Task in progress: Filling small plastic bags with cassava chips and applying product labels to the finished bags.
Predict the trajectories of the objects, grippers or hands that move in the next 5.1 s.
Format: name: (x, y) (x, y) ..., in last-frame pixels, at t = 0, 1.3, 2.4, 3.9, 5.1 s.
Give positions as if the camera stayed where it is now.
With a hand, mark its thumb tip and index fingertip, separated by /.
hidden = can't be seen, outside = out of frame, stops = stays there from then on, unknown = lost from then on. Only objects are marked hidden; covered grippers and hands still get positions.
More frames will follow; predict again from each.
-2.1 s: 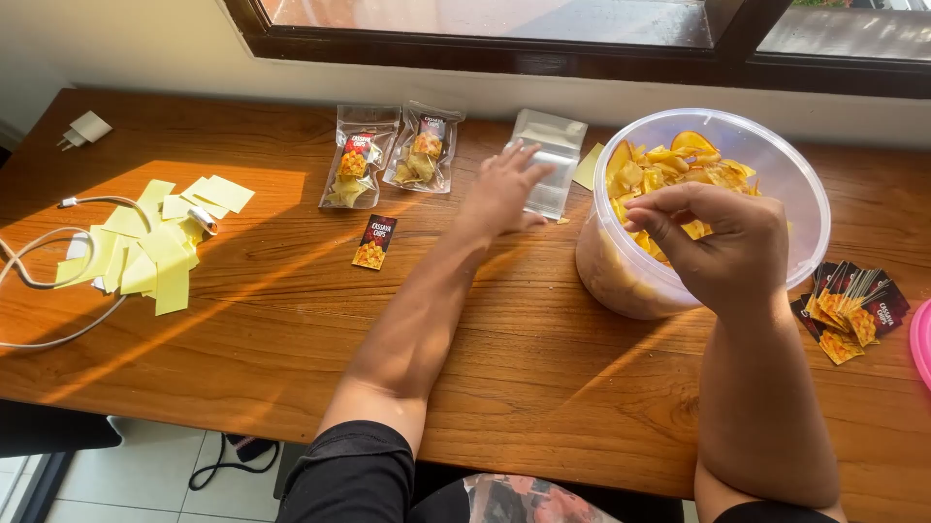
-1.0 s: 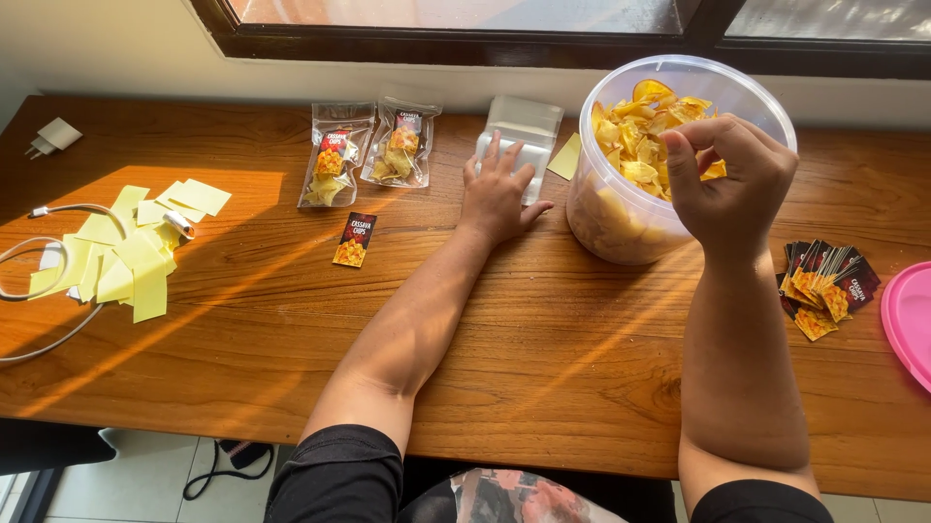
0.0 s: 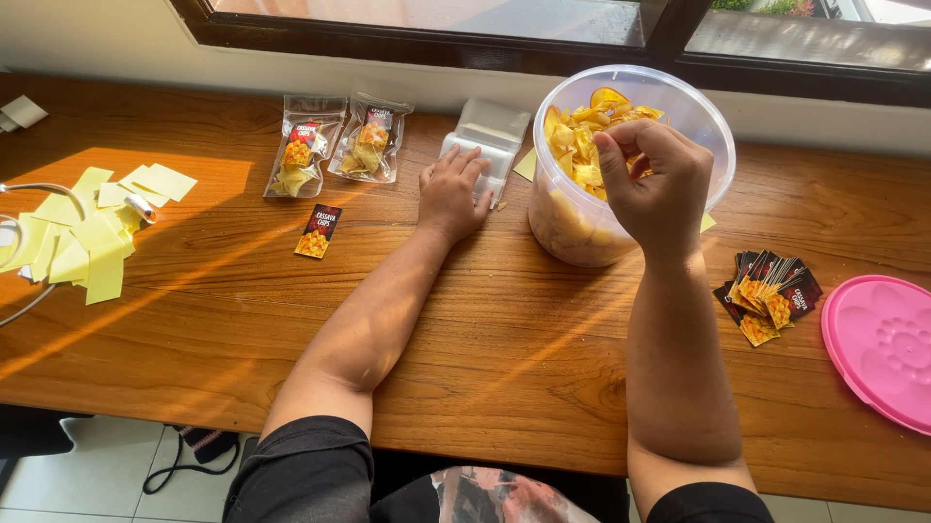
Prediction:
clear plastic zip pouch: (486, 147) (416, 130) (455, 259) (470, 248) (458, 254)
cassava chips label sticker: (317, 231) (317, 231) (326, 218) (395, 278) (394, 230)
left hand: (491, 192)/(488, 165) (382, 92)/(399, 118) (348, 230)/(300, 213) (408, 260)/(388, 232) (410, 234)/(408, 219)
right hand: (604, 131)/(600, 147) (600, 128)/(599, 145) (586, 134)/(592, 154) (447, 319)/(441, 274) (454, 280)/(445, 257)

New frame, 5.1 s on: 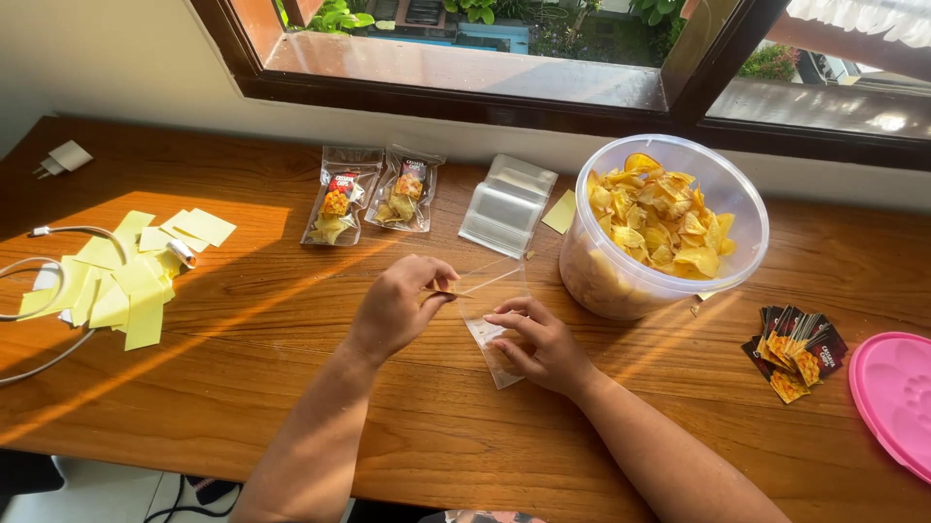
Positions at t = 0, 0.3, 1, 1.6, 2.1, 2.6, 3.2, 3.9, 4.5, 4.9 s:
clear plastic zip pouch: (496, 312) (521, 313) stops
cassava chips label sticker: (441, 293) (492, 324) (514, 309) (500, 308) (488, 325) (497, 324) (491, 304) (487, 297) (485, 291) (483, 288)
left hand: (453, 295)/(453, 282) (504, 327)/(500, 323) (512, 313)/(504, 307) (507, 316)/(498, 318) (490, 314)/(490, 320) (499, 322)/(500, 327) (507, 334)/(500, 334) (504, 329)/(497, 330) (502, 325)/(497, 327) (499, 322)/(495, 323)
right hand: (495, 341)/(487, 319) (506, 328)/(504, 319) (522, 310)/(522, 303) (509, 322)/(508, 310) (497, 338)/(492, 325) (505, 332)/(506, 321) (508, 330)/(511, 318) (509, 333)/(507, 315) (511, 334)/(510, 320) (504, 335)/(505, 322)

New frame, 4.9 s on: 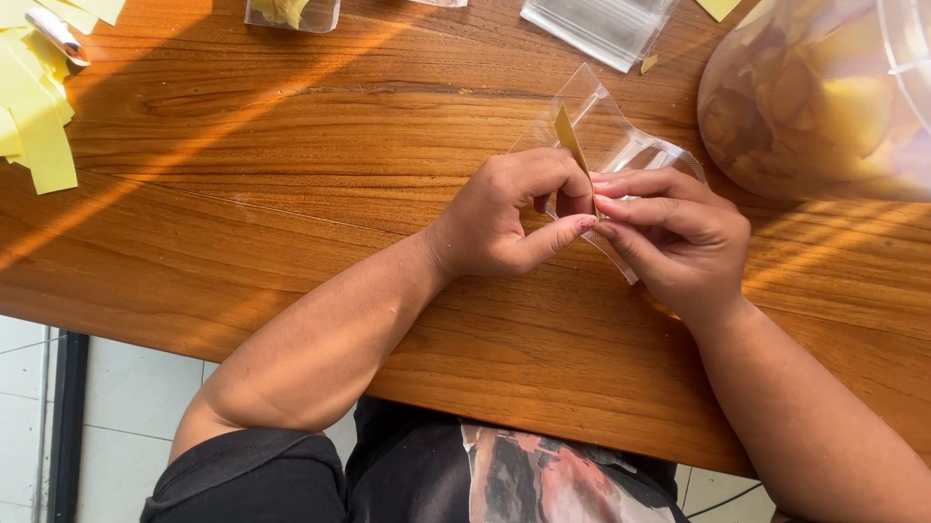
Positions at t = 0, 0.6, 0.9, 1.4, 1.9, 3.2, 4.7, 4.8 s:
cassava chips label sticker: (576, 154) (577, 144) (578, 145) (578, 145) (577, 140) (612, 181) (593, 142) (605, 137)
yellow sticker backing paper: (572, 147) (574, 137) (574, 138) (574, 138) (575, 135) (603, 140) (493, 82) (494, 106)
left hand: (593, 219)/(584, 217) (589, 205)/(582, 210) (592, 204)/(583, 209) (590, 205)/(581, 212) (589, 203)/(577, 203) (550, 156)/(547, 166) (420, 62)/(432, 63) (426, 64)/(436, 67)
right hand: (591, 227)/(598, 208) (597, 226)/(606, 206) (598, 227)/(607, 207) (597, 226)/(607, 206) (594, 225)/(601, 205) (631, 198)/(648, 195) (648, 188)/(661, 193) (646, 188)/(660, 192)

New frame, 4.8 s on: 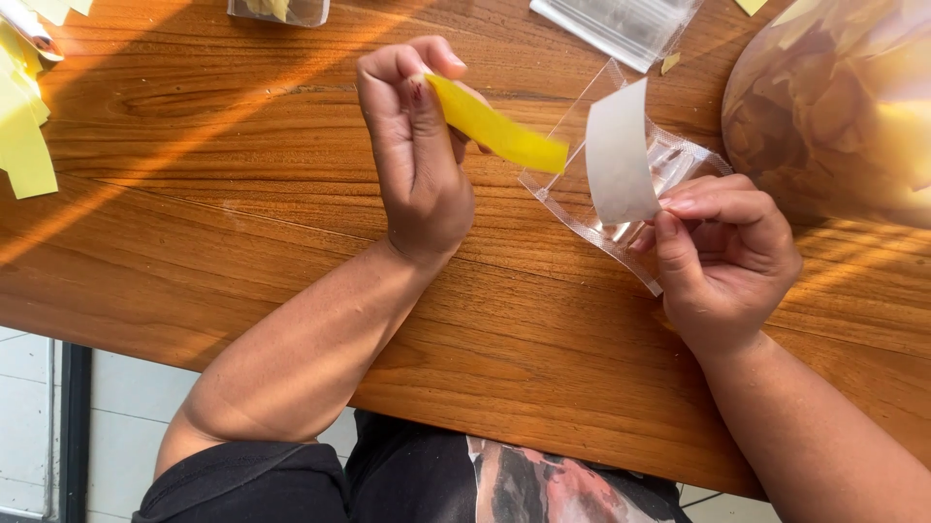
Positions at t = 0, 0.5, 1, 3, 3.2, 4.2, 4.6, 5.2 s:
clear plastic zip pouch: (633, 171) (633, 171) (633, 171) (633, 171) (633, 171) (632, 195) (614, 196) (616, 206)
cassava chips label sticker: (620, 154) (606, 173) hidden (612, 201) (629, 230) (769, 271) (667, 211) (632, 238)
yellow sticker backing paper: (498, 128) (601, 268) (597, 242) hidden hidden hidden hidden hidden
left hand: (421, 82)/(432, 82) (583, 201)/(576, 224) (583, 228)/(591, 232) (597, 237)/(628, 230) (605, 278)/(642, 269) (609, 264)/(634, 236) (625, 260)/(629, 247) (581, 386)/(630, 287)
right hand: (663, 211)/(679, 218) (630, 238)/(641, 245) (617, 243)/(624, 246) unknown

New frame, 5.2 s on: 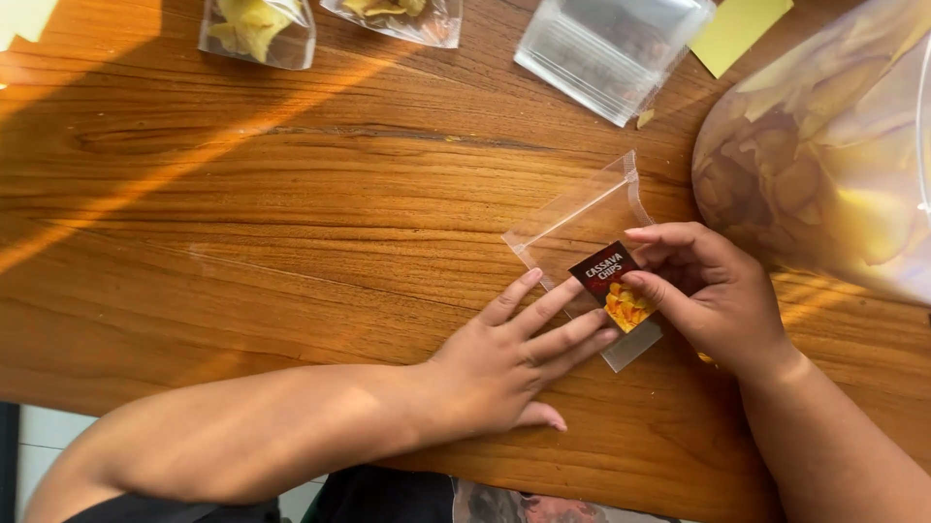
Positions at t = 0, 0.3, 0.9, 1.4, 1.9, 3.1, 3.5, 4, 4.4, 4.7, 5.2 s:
clear plastic zip pouch: (599, 254) (599, 254) (599, 254) (597, 255) (592, 245) (598, 279) stops
left hand: (566, 429)/(613, 334) (546, 429)/(606, 335) (539, 430)/(603, 329) (542, 426)/(602, 327) (544, 418)/(589, 299) (539, 429)/(602, 330) stops
right hand: (629, 283)/(630, 240) (640, 271)/(645, 267) (640, 266)/(648, 255) (638, 261)/(641, 253) (640, 264)/(643, 256) (628, 286)/(628, 277) (627, 283)/(625, 277) (626, 283)/(624, 277) (622, 283)/(621, 275) stops

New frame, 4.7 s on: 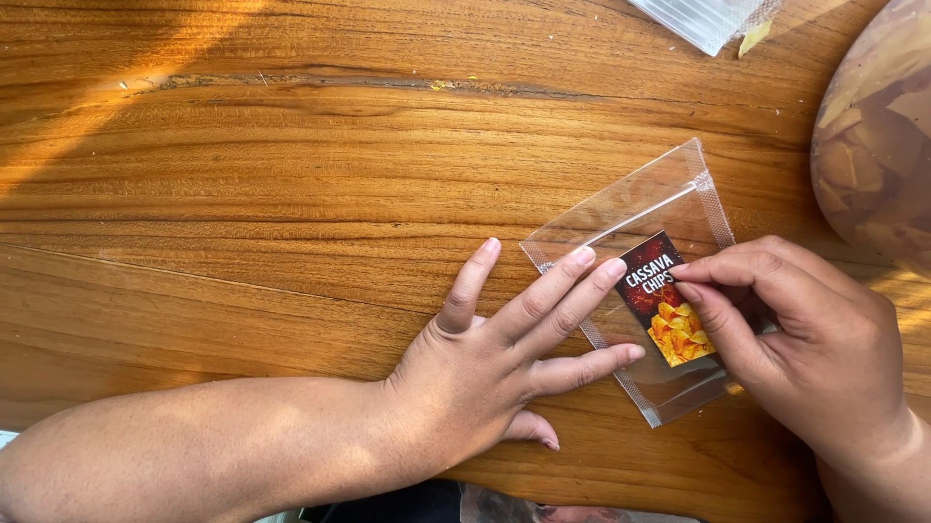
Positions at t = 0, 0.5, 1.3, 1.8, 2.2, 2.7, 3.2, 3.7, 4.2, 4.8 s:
right hand: (683, 283)/(683, 275) (674, 289)/(674, 273) (642, 327)/(631, 255) (677, 285)/(675, 230) (661, 337)/(631, 312) (697, 374)/(658, 351) (702, 287)/(668, 248) (746, 361)/(700, 300) (720, 432)/(655, 356) (794, 372)/(728, 316)

